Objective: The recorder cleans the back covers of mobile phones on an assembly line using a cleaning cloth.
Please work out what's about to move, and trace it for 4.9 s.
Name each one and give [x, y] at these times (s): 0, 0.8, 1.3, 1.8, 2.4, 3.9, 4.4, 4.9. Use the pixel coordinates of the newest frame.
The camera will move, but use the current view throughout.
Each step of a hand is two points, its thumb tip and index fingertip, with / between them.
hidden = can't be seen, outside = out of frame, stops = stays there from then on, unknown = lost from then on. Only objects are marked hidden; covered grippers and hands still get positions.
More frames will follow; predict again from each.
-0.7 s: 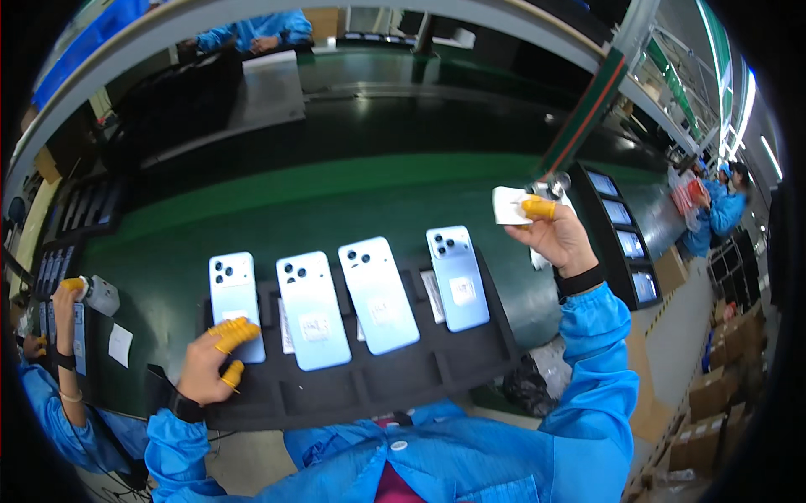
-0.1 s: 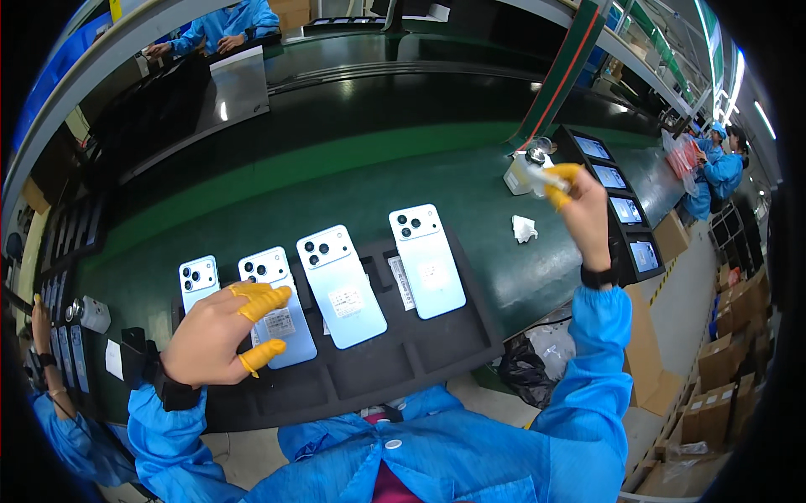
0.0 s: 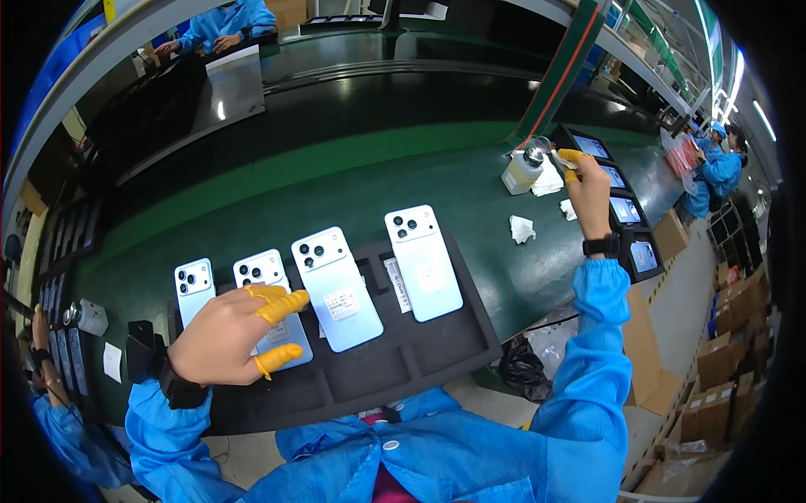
white cleaning cloth: [563, 161] [482, 175] [396, 225] [414, 236] [417, 259] [401, 245] [315, 251] [343, 275]
left hand: [292, 350]/[297, 302] [411, 356]/[428, 311] [420, 358]/[431, 320] [420, 357]/[431, 319] [418, 359]/[427, 323] [432, 338]/[441, 308] [410, 345]/[426, 321] [408, 341]/[429, 321]
right hand: [570, 170]/[565, 155] [504, 189]/[492, 174] [422, 252]/[413, 243] [434, 256]/[421, 239] [443, 275]/[424, 255] [436, 260]/[417, 245] [349, 277]/[321, 265] [375, 290]/[357, 278]

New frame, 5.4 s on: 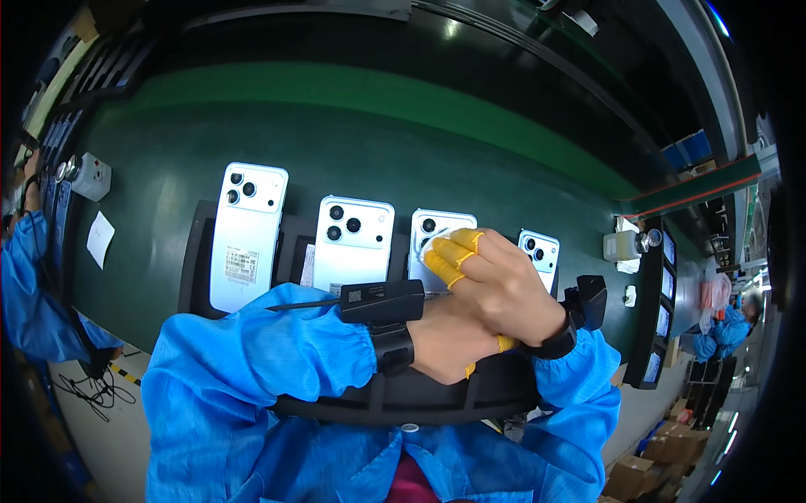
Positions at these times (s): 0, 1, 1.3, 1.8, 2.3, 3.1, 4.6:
white cleaning cloth: [432, 248] [357, 209] [373, 248] [360, 241] [234, 177] [360, 167] hidden
left hand: [471, 355]/[506, 338] [342, 361]/[366, 325] [343, 362]/[380, 325] [345, 363]/[380, 325] [288, 324]/[298, 269] [281, 312]/[296, 266] [297, 192]/[257, 148]
right hand: [457, 293]/[446, 276] [383, 251]/[360, 230] [402, 285]/[392, 269] [388, 286]/[381, 276] [269, 194]/[259, 184] [417, 171]/[381, 156] [543, 241]/[593, 206]

